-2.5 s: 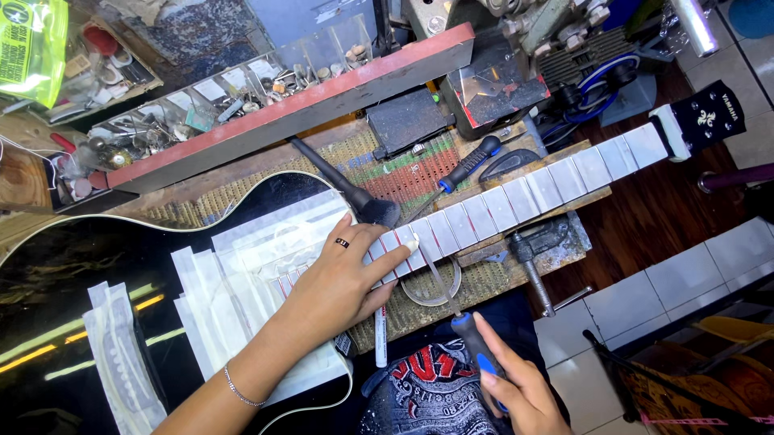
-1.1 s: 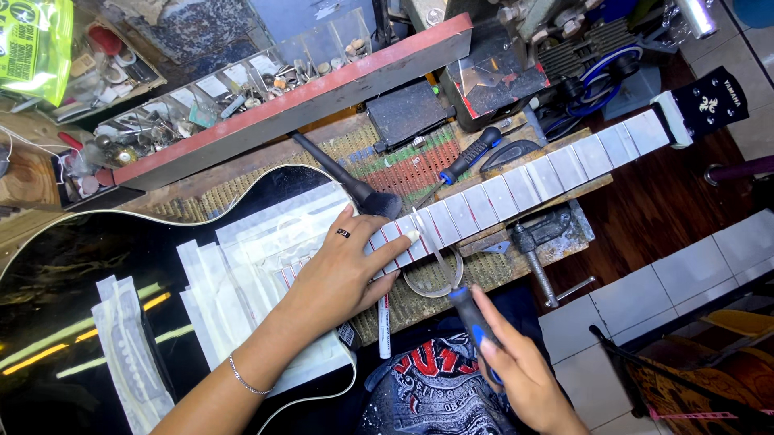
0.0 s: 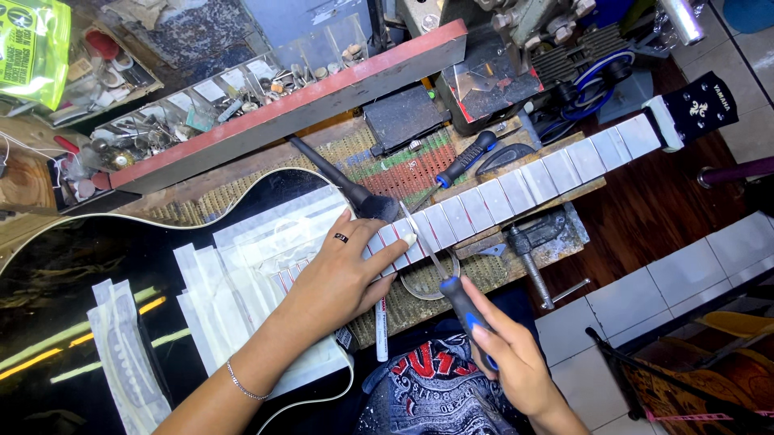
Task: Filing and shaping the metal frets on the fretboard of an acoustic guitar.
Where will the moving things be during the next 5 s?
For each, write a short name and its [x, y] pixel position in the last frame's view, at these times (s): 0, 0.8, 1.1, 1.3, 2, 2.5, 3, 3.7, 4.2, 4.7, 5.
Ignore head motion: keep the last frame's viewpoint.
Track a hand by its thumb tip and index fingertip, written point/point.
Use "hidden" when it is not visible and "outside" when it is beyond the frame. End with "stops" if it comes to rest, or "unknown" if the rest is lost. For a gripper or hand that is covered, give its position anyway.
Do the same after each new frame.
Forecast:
fret file with blue and black handle: [450, 288] [454, 303] [452, 297] [444, 285] [445, 302] [430, 273] [435, 279] [446, 300] [435, 276] [438, 284] [443, 291]
right hand: [477, 325]/[465, 276] [478, 341]/[470, 295] [479, 336]/[469, 287] [468, 326]/[458, 275] [461, 352]/[457, 308] [443, 321]/[441, 277] [450, 330]/[445, 284] [460, 349]/[459, 305] [450, 329]/[446, 278] [454, 336]/[450, 286] [458, 342]/[454, 294]

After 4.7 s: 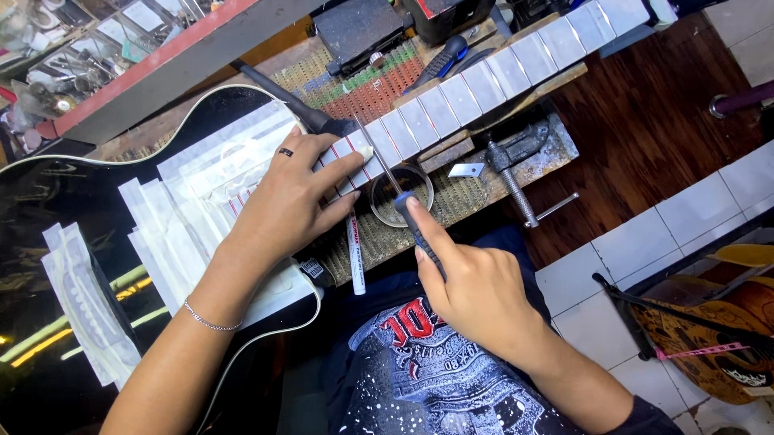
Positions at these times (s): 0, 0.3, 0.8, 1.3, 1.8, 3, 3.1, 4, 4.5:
fret file with blue and black handle: [403, 201] [407, 207] [399, 196] [401, 179] [412, 222] [406, 212] [412, 221] [395, 183] [415, 209]
right hand: [424, 256]/[415, 201] [427, 260]/[419, 208] [418, 251]/[410, 195] [419, 237]/[415, 180] [430, 276]/[424, 227] [425, 275]/[407, 220] [431, 283]/[412, 231] [414, 241]/[404, 183] [446, 245]/[432, 200]

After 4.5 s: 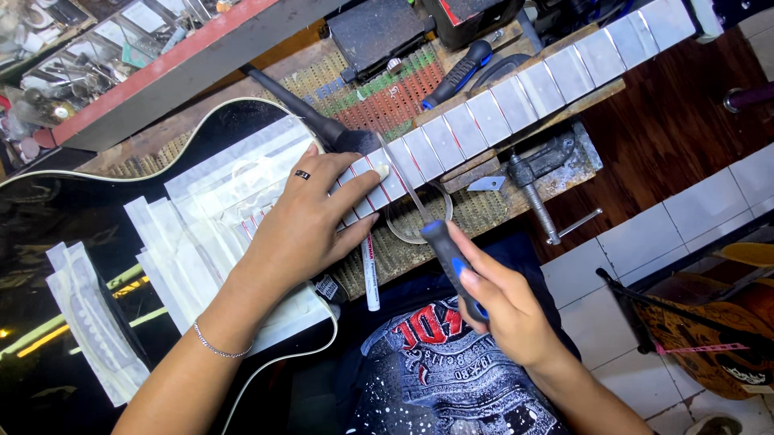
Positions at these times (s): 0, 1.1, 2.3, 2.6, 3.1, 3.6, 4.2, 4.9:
fret file with blue and black handle: [434, 232] [429, 214] [428, 213] [439, 250] [444, 249] [446, 241] [450, 242] [437, 213]
left hand: [372, 215]/[377, 175] [373, 217]/[380, 176] [374, 216]/[380, 176] [373, 216]/[380, 175] [373, 217]/[380, 176] [373, 216]/[380, 177] [371, 218]/[376, 172] [372, 220]/[361, 158]
right hand: [467, 272]/[452, 221] [464, 256]/[449, 206] [458, 260]/[448, 206] [462, 308]/[455, 251] [470, 305]/[462, 248] [477, 292]/[465, 236] [491, 285]/[471, 236] [478, 253]/[459, 201]

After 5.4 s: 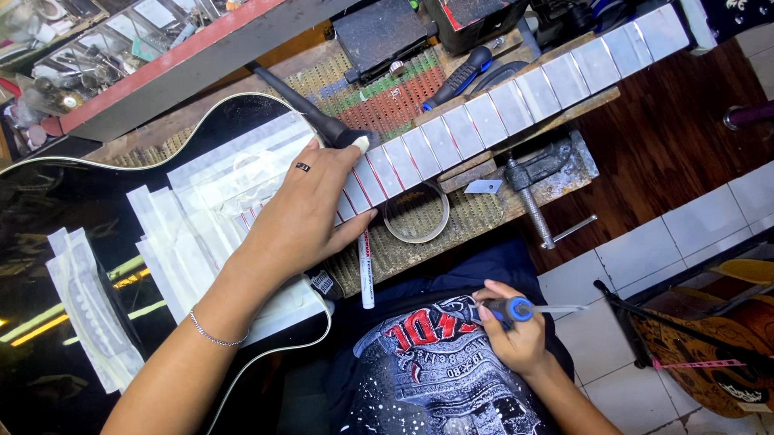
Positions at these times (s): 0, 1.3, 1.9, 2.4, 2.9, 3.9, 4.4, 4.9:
fret file with blue and black handle: [522, 309] [445, 247] [432, 243] [432, 240] [424, 224] [417, 209] [425, 224] [425, 217]
left hand: [369, 215]/[361, 150] [373, 211]/[377, 172] stops
right hand: [482, 310]/[487, 284] [468, 301]/[461, 252] [449, 299]/[447, 249] [450, 299]/[446, 243] [442, 281]/[437, 227] [439, 269]/[433, 211] [447, 285]/[442, 225] [445, 277]/[441, 221]

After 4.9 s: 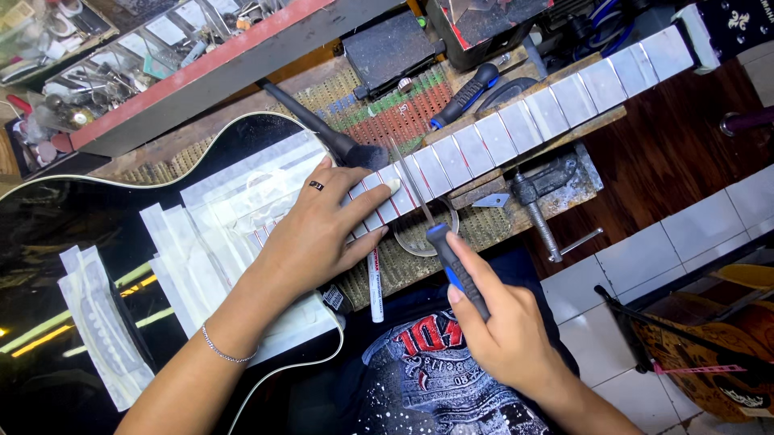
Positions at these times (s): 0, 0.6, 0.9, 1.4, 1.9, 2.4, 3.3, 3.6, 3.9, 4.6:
fret file with blue and black handle: [437, 233] [440, 264] [447, 271] [436, 249] [427, 233] [439, 255] [448, 270] [439, 253] [425, 228] [443, 262]
right hand: [457, 293]/[452, 236] [457, 319]/[451, 274] [466, 328]/[460, 281] [455, 302]/[449, 256] [447, 288]/[440, 236] [457, 310]/[451, 260] [470, 331]/[465, 278] [459, 313]/[453, 259] [445, 290]/[436, 229] [462, 316]/[458, 266]

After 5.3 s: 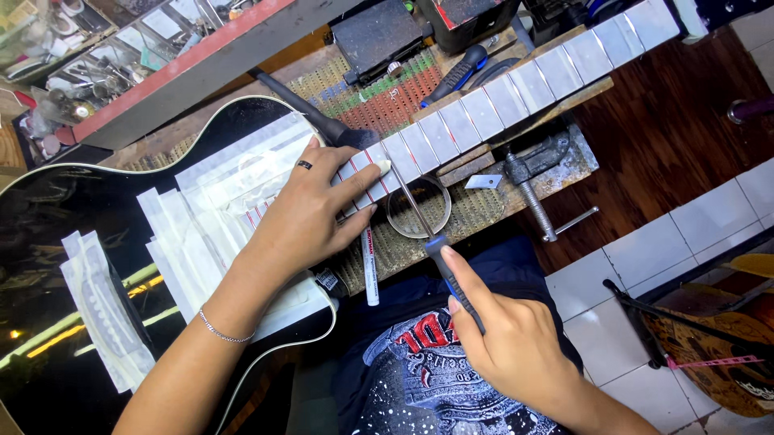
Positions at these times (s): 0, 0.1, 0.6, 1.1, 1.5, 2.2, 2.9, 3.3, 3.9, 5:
fret file with blue and black handle: [435, 245] [426, 224] [415, 211] [434, 202] [439, 244] [434, 238] [427, 221] [441, 239] [441, 237] [420, 201]
right hand: [457, 305]/[452, 250] [445, 278]/[439, 226] [436, 272]/[428, 214] [453, 260]/[451, 206] [462, 303]/[456, 247] [454, 293]/[450, 239] [448, 278]/[443, 222] [469, 296]/[460, 239] [468, 291]/[459, 237] [455, 248]/[435, 204]

